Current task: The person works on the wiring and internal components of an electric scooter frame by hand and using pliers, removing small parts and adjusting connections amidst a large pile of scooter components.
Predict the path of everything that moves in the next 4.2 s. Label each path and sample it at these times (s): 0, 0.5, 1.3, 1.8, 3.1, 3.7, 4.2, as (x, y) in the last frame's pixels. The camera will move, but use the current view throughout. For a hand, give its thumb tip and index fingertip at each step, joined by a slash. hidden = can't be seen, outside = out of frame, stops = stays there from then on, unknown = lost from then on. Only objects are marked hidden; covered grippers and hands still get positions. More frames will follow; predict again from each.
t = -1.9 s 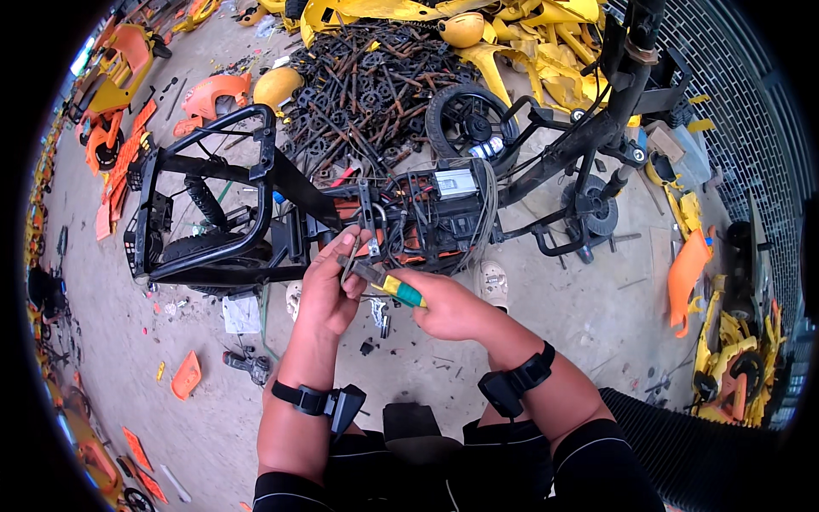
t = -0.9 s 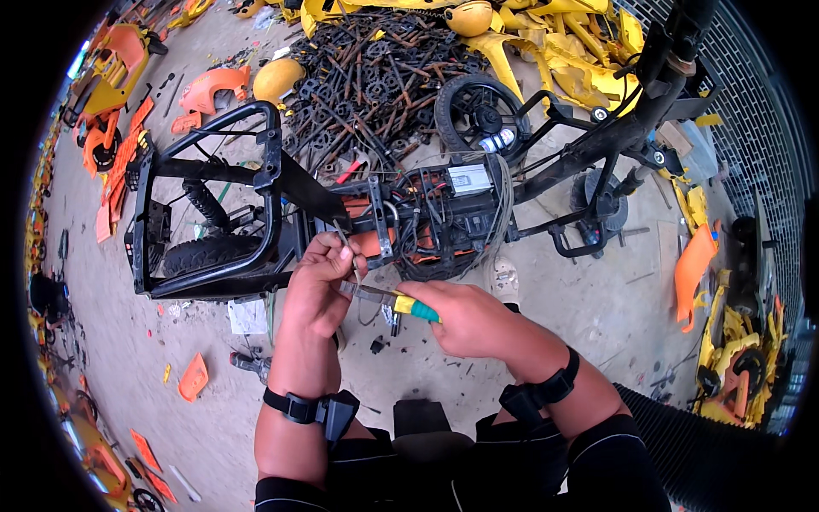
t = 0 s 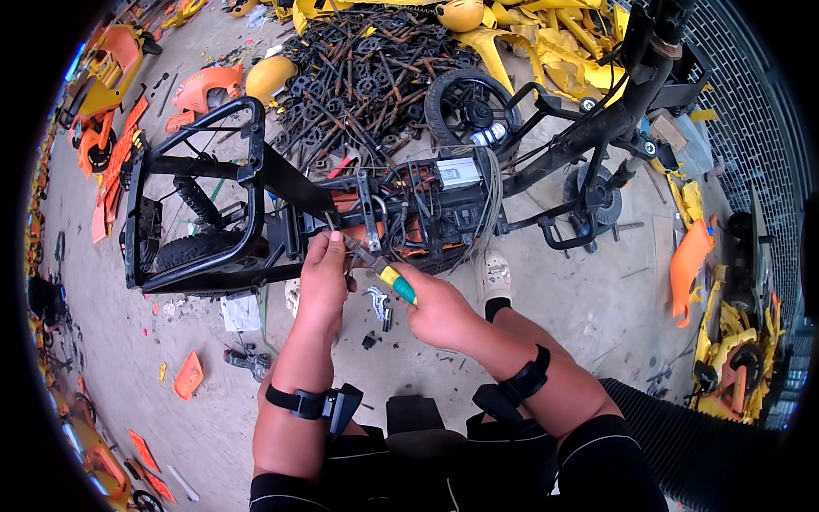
pliers with green and yellow handles: (388, 274) (407, 252) (398, 251) (391, 250) stops
short thin gray cable piece: (338, 239) (360, 248) (366, 257) (357, 247) (368, 253) stops
left hand: (340, 232)/(352, 235) (359, 245)/(368, 233) (367, 251)/(365, 245) (350, 245)/(357, 233) (366, 247)/(369, 248) (366, 250)/(368, 249) (361, 251)/(363, 253)
right hand: (415, 301)/(391, 267) (415, 284)/(396, 261) (406, 287)/(387, 254) (407, 290)/(393, 239) (404, 295)/(390, 241) (385, 295)/(383, 248) (388, 284)/(394, 256)

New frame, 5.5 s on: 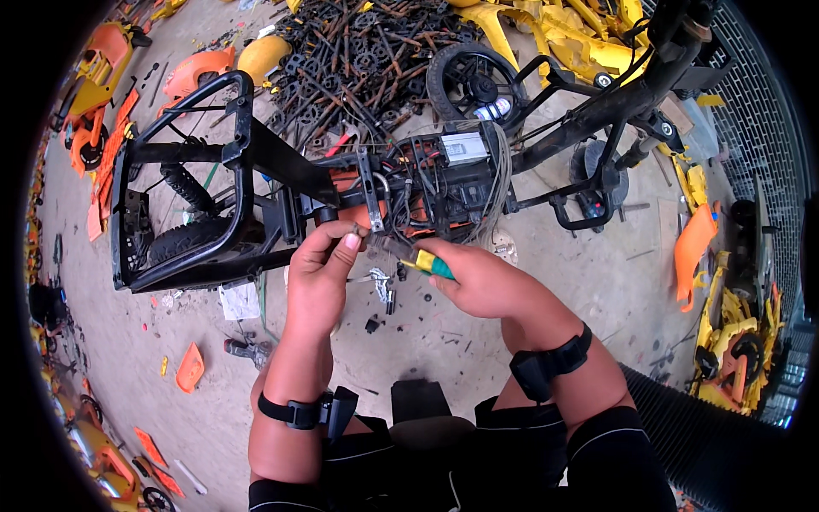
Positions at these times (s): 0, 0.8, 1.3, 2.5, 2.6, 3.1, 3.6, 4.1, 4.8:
pliers with green and yellow handles: (421, 261) (414, 256) (413, 241) (413, 242) (413, 242) (412, 244) (415, 241) (407, 246) (396, 253)
short thin gray cable piece: (358, 236) (377, 240) (369, 248) hidden hidden hidden hidden hidden hidden
left hand: (352, 236)/(361, 232) (376, 246)/(380, 239) (376, 251)/(376, 236) (371, 259)/(364, 244) (371, 260)/(365, 245) (367, 259)/(362, 241) (362, 262)/(368, 244) (357, 266)/(363, 250) (349, 266)/(358, 259)
right hand: (436, 280)/(423, 248) (418, 286)/(405, 259) (433, 260)/(424, 201) (429, 256)/(423, 203) unknown

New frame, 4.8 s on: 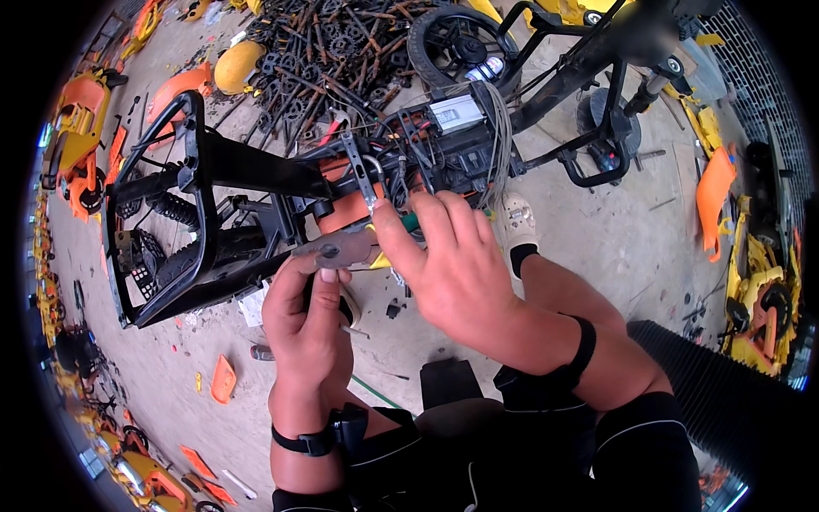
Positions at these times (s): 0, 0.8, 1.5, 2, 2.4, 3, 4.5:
pliers with green and yellow handles: (379, 244) (433, 179) (402, 230) (398, 231) (395, 233) (385, 245) (383, 251)
short thin gray cable piece: hidden (354, 245) (351, 256) (349, 274) (348, 288) (347, 309) (344, 322)
left hand: (330, 268)/(339, 258) (353, 252)/(358, 238) (352, 252)/(357, 233) (348, 257)/(348, 234) (341, 252)/(335, 238) (335, 268)/(326, 254) (329, 271)/(324, 259)
right hand: (412, 250)/(388, 205) (454, 214)/(439, 166) (434, 236)/(395, 191) (422, 236)/(398, 188) (418, 237)/(398, 192) (410, 240)/(396, 200) (408, 244)/(397, 212)

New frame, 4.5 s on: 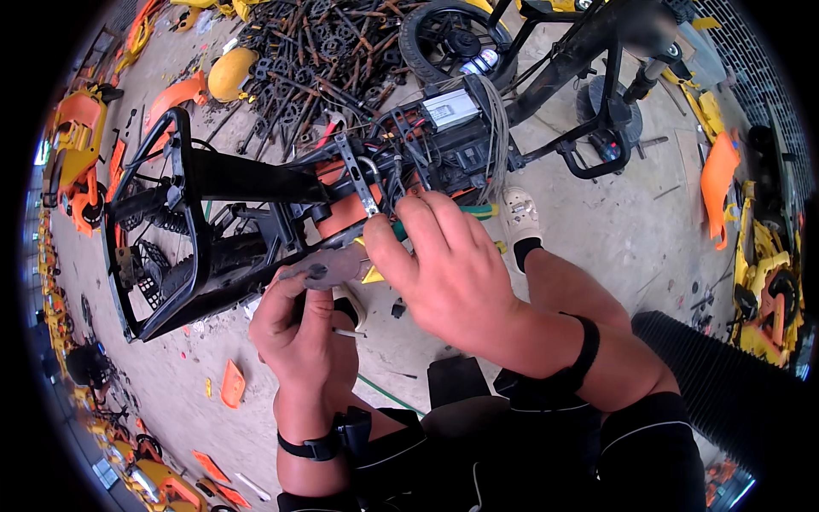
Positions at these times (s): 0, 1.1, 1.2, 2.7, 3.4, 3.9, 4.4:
pliers with green and yellow handles: (372, 259) (452, 163) (445, 174) (384, 253) (382, 262) (386, 262) (402, 248)
short thin gray cable piece: (339, 330) (338, 292) (337, 292) (337, 313) (337, 320) stops
left hand: (322, 280)/(316, 268) (344, 270)/(347, 259) (343, 270)/(345, 258) (329, 272)/(326, 257) (329, 279)/(321, 271) (336, 281)/(327, 272) (339, 270)/(346, 266)
right hand: (399, 249)/(385, 218) (468, 197)/(443, 146) (465, 202)/(438, 151) (408, 247)/(383, 204) (405, 258)/(385, 215) (412, 260)/(397, 224) (431, 254)/(407, 223)

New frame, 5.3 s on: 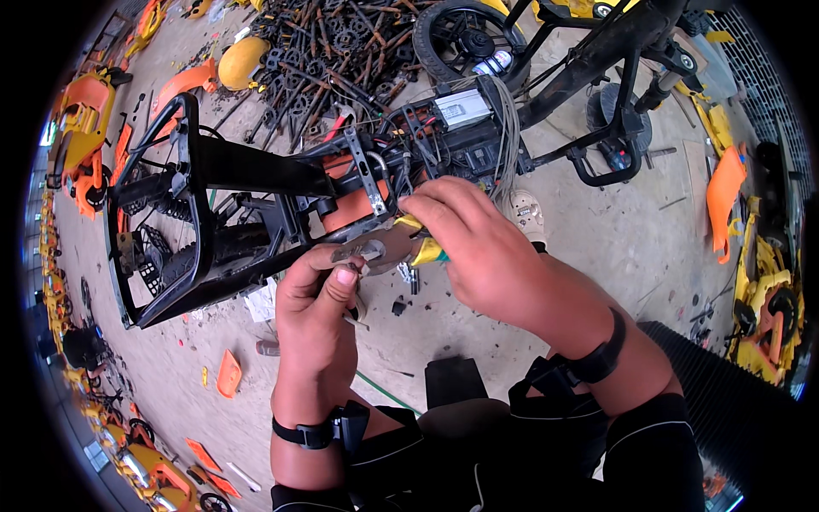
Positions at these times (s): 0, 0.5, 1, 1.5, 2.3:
pliers with green and yellow handles: (422, 239) (407, 252) (400, 259) (395, 268) (382, 294)
short thin gray cable piece: (348, 315) (347, 319) (343, 317) (342, 321) (318, 346)
left hand: (353, 267)/(354, 261) (346, 277)/(350, 262) (344, 277)/(345, 269) (337, 286)/(337, 273) (343, 327)/(339, 309)
right hand: (448, 247)/(411, 203) (432, 252)/(407, 207) (427, 256)/(403, 211) (418, 260)/(405, 216) (406, 285)/(391, 252)

